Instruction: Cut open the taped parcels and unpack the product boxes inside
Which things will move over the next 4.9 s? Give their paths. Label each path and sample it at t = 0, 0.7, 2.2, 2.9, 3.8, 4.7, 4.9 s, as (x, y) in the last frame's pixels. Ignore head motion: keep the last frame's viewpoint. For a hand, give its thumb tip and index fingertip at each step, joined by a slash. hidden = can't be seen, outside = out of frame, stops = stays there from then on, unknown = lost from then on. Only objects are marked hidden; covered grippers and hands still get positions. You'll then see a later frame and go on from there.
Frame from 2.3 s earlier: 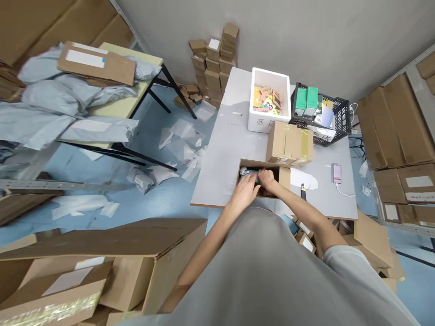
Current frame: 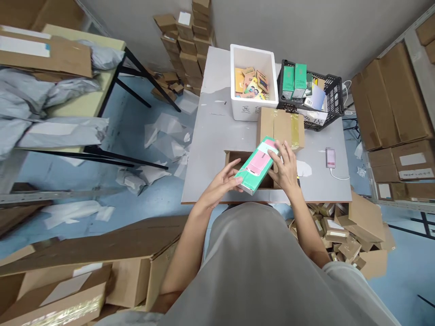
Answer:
green product box with pink picture: (258, 165) (252, 163) (252, 154) (251, 151) (257, 156) (261, 153) (259, 153)
left hand: (241, 177)/(241, 159) (242, 159)/(256, 157) (245, 158)/(239, 147) (254, 157)/(240, 145) (249, 159)/(251, 154) (257, 172)/(250, 160) (259, 175)/(250, 165)
right hand: (268, 167)/(265, 150) (263, 169)/(247, 173) (254, 181)/(259, 155) (248, 181)/(265, 153) (271, 171)/(264, 167) (265, 170)/(267, 163) (264, 169)/(265, 160)

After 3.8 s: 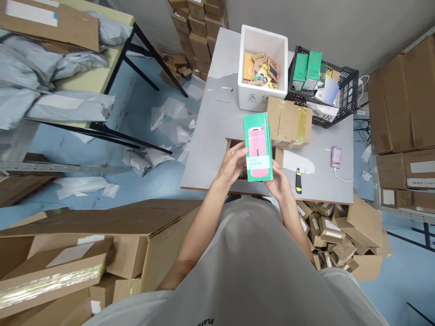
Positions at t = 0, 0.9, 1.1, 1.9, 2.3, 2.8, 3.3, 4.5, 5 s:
green product box with pink picture: (258, 147) (263, 145) (260, 144) (261, 147) (257, 136) (247, 156) (247, 156) (266, 158) (278, 150)
left hand: (249, 148)/(252, 144) (256, 163)/(250, 151) (258, 167)/(250, 156) (251, 167)/(243, 154) (252, 158)/(243, 145) (234, 142)/(239, 145) (239, 150)/(241, 147) (278, 164)/(280, 159) (282, 180)/(291, 173)
right hand: (271, 164)/(264, 159) (264, 162)/(268, 155) (264, 160)/(266, 152) (282, 140)/(287, 124) (270, 138)/(280, 119) (246, 175)/(252, 166) (244, 177)/(247, 168) (273, 144)/(261, 146) (284, 138)/(271, 135)

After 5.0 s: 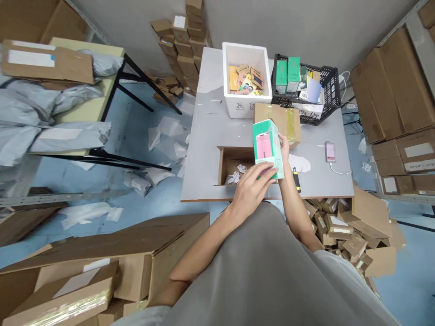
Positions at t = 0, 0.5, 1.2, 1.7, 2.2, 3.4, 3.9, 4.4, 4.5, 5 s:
open brown cardboard box: (245, 167) (245, 167) (245, 167) (245, 167) (245, 167) (254, 182) (311, 195) (394, 203) (395, 201) (371, 210)
green product box with pink picture: (268, 150) (258, 133) (269, 140) (297, 111) (300, 78) (304, 78) stops
left hand: (272, 179)/(280, 171) (239, 155)/(236, 143) (267, 146)/(262, 145) (304, 115)/(294, 112) (304, 92)/(298, 88) (217, 187)/(221, 187) (283, 199)/(281, 196) (374, 190)/(379, 182) (376, 188)/(381, 182) (327, 191)/(328, 188)
right hand: (270, 139)/(260, 138) (270, 111)/(273, 99) (281, 121)/(282, 114) (312, 117)/(303, 117) (306, 80)/(301, 85) (292, 186)/(288, 177) (366, 209)/(349, 198) (432, 238)/(432, 232) (425, 237)/(425, 231) (348, 194)/(343, 193)

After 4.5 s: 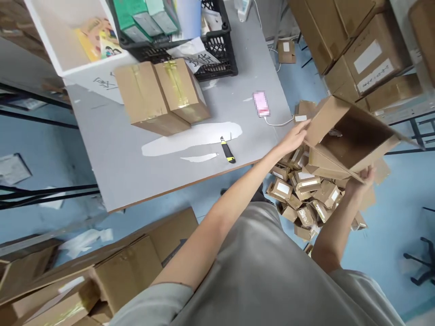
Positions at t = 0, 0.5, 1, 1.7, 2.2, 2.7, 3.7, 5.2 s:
open brown cardboard box: (351, 139) (331, 157) stops
long taped cardboard parcel: (146, 97) (146, 97) (146, 97) (143, 95) (142, 106) (151, 149) (152, 154) (146, 170)
left hand: (303, 133)/(310, 122) (246, 156)/(249, 152) (139, 168)/(150, 161) (132, 127)/(134, 118) (127, 137)/(122, 129) (118, 184)/(120, 179) (128, 186)/(132, 177) (99, 181)/(110, 181)
right hand: (369, 171)/(367, 165) (279, 150)/(279, 151) (172, 144)/(180, 144) (151, 116)/(160, 115) (155, 133)/(164, 130) (156, 132)/(162, 124) (166, 163)/(176, 162) (153, 156)/(167, 159)

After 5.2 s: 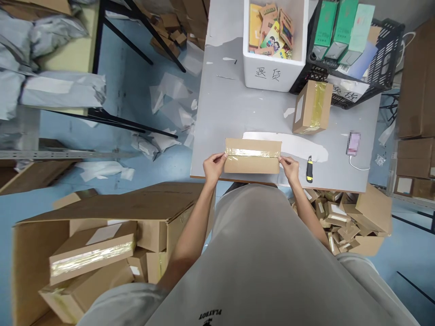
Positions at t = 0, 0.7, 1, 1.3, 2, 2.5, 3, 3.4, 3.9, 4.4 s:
long taped cardboard parcel: (253, 157) (253, 150) (252, 152) (252, 152) (253, 155) (253, 157) (289, 158) (275, 157) (262, 152) (276, 150)
left hand: (226, 153)/(225, 154) (232, 163)/(232, 160) (228, 156)/(229, 157) (222, 161)/(225, 160) (226, 152)/(225, 151) (222, 153)/(225, 156) (256, 155)/(257, 156) (253, 156)/(252, 154) (236, 150)/(237, 149) (254, 146)/(252, 148)
right hand: (279, 156)/(277, 158) (273, 165)/(273, 162) (273, 160)/(271, 162) (278, 164)/(273, 166) (279, 157)/(278, 158) (280, 161)/(279, 160) (317, 163)/(307, 160) (294, 160)/(291, 155) (282, 151)/(274, 154) (293, 155)/(296, 145)

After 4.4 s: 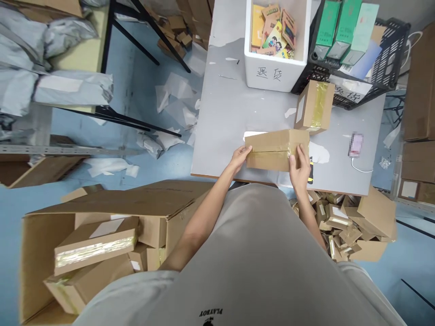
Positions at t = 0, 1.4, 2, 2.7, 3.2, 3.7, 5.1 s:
long taped cardboard parcel: (275, 150) (274, 159) (260, 155) (212, 150) (241, 156) (258, 153) (256, 158)
small parcel with yellow tape: (315, 107) (315, 107) (315, 107) (315, 107) (315, 107) (315, 107) (283, 95)
left hand: (254, 146)/(251, 148) (257, 161)/(257, 157) (234, 152)/(234, 150) unknown
right hand: (292, 155)/(296, 145) (300, 164)/(296, 166) (282, 161)/(279, 160) (191, 180)/(188, 158) (262, 157)/(268, 154) (284, 161)/(279, 162) (272, 106)/(270, 108)

